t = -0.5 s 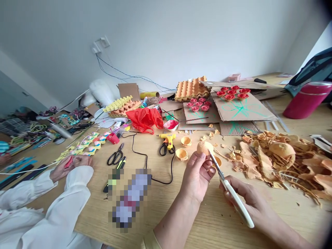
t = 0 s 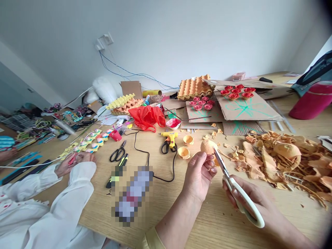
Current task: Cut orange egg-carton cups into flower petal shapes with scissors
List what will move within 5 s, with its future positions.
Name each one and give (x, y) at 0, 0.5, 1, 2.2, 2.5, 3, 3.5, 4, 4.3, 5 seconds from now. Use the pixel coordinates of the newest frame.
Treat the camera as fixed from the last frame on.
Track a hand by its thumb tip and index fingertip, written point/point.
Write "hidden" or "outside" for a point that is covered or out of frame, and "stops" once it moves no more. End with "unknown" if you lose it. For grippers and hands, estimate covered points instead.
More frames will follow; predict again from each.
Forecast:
orange egg-carton cup: (209, 147) (208, 148) (207, 149) (211, 151) (210, 151) (210, 152) (210, 152) (211, 152) (209, 153) (208, 156)
left hand: (206, 152)/(207, 158) (207, 154)/(205, 158) (207, 154)/(205, 159) (209, 156)/(209, 160) (208, 156)/(209, 160) (209, 157)/(208, 161) (210, 157)/(210, 161) (209, 157)/(210, 161) (216, 158)/(214, 163) (219, 160)/(215, 167)
right hand: (228, 189)/(233, 201) (227, 191)/(231, 201) (226, 192)/(229, 200) (227, 192)/(233, 203) (226, 193)/(231, 203) (223, 192)/(232, 207) (222, 194)/(233, 205) (223, 191)/(236, 206) (219, 194)/(234, 206) (220, 196)/(235, 206)

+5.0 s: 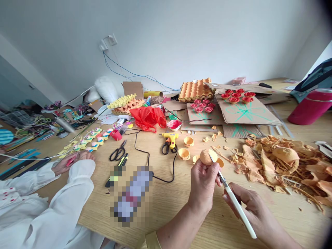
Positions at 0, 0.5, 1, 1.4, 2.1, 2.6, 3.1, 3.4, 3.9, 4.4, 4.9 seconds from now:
orange egg-carton cup: (209, 157) (210, 153) (200, 151) (204, 154) (203, 153) (206, 155) stops
left hand: (220, 162)/(216, 168) (213, 158)/(212, 162) (195, 153)/(197, 156) (196, 153)/(201, 160) (210, 159)/(207, 160) (214, 161)/(210, 162) (215, 162)/(212, 163) (216, 162)/(213, 164) (215, 162)/(213, 163) (220, 162)/(214, 162) (220, 164)/(214, 164)
right hand: (220, 197)/(235, 208) (220, 196)/(234, 208) (225, 195)/(227, 211) (224, 196)/(228, 211) (222, 198)/(226, 209) (223, 200)/(225, 208) (224, 198)/(224, 206) (223, 197)/(226, 208) (223, 197)/(231, 210) stops

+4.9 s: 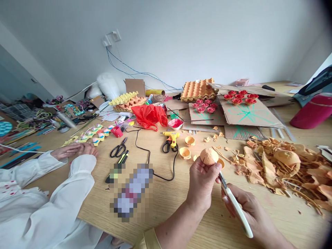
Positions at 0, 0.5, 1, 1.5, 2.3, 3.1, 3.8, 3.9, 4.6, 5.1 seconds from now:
orange egg-carton cup: (209, 156) (202, 150) (206, 152) (205, 153) (208, 156) (208, 156) (208, 156) (208, 156) (208, 156) (199, 150)
left hand: (222, 164)/(216, 164) (202, 154)/(202, 157) (204, 155)/(206, 159) (211, 159)/(207, 160) (216, 162)/(213, 163) (215, 161)/(213, 163) (221, 163)/(215, 165) (221, 164)/(215, 167) (221, 164)/(215, 166) (200, 154)/(199, 157)
right hand: (219, 198)/(230, 209) (222, 199)/(226, 212) (225, 197)/(225, 208) (223, 198)/(226, 209) (224, 198)/(223, 207) (225, 196)/(229, 210) (219, 197)/(231, 210) (219, 199)/(231, 211) (219, 199)/(231, 210) (221, 198)/(226, 211)

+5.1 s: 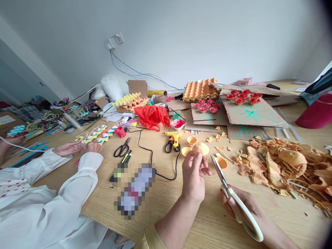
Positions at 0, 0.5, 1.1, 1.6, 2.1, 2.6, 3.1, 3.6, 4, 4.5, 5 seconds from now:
orange egg-carton cup: (201, 149) (203, 153) (210, 154) (211, 156) (212, 157) (212, 157) (211, 156) (210, 157) (206, 152) stops
left hand: (202, 154)/(201, 156) (199, 155)/(202, 158) (214, 159)/(213, 163) (218, 162)/(215, 163) (219, 163)/(215, 164) (218, 162)/(215, 163) (220, 163)/(216, 162) (220, 163)/(215, 165) (213, 159)/(211, 157) (208, 162)/(208, 159) (209, 163)/(208, 158)

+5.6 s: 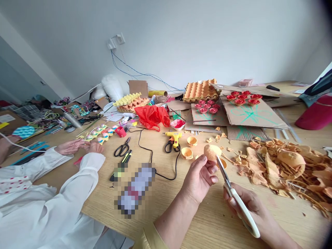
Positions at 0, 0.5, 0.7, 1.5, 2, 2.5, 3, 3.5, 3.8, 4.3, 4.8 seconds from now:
white-handled scissors: (231, 190) (230, 190) (230, 190) (232, 192) (233, 193) (233, 193) (233, 192) (231, 190) (230, 192) (232, 191) (242, 183)
orange egg-carton cup: (212, 153) (207, 150) (208, 150) (216, 157) (217, 158) (218, 158) (216, 157) (216, 156) (216, 157) (218, 156) (213, 154)
left hand: (206, 156)/(209, 161) (208, 157)/(208, 160) (208, 158)/(207, 160) (210, 160)/(212, 162) (212, 161)/(214, 163) (212, 161)/(215, 164) (212, 161)/(215, 162) (227, 168)/(219, 167) (227, 166)/(218, 172) (224, 165)/(218, 169) (213, 161)/(210, 163)
right hand: (225, 197)/(230, 209) (225, 197)/(226, 204) (225, 196)/(226, 204) (226, 199)/(228, 205) (226, 198)/(227, 203) (228, 198)/(228, 205) (226, 197)/(231, 209) (225, 196)/(230, 207) (223, 199)/(230, 213) (223, 198)/(230, 208) (236, 190)/(232, 191)

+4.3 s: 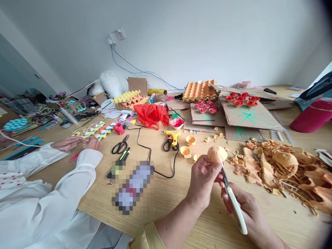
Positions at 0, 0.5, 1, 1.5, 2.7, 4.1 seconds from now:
white-handled scissors: (228, 189) (239, 181) (267, 166) (265, 166) (258, 165) (262, 165)
orange egg-carton cup: (217, 155) (211, 153) (235, 170) (234, 172) (230, 172) (235, 171)
left hand: (223, 163)/(216, 167) (212, 159)/(209, 162) (235, 179)/(231, 178) (231, 175)/(229, 174) (226, 171)/(225, 171) (238, 181)/(234, 178)
right hand: (220, 196)/(226, 205) (232, 188)/(228, 189) (245, 177)/(246, 167) (243, 179)/(245, 168) (242, 175)/(241, 168) (247, 170)/(249, 167)

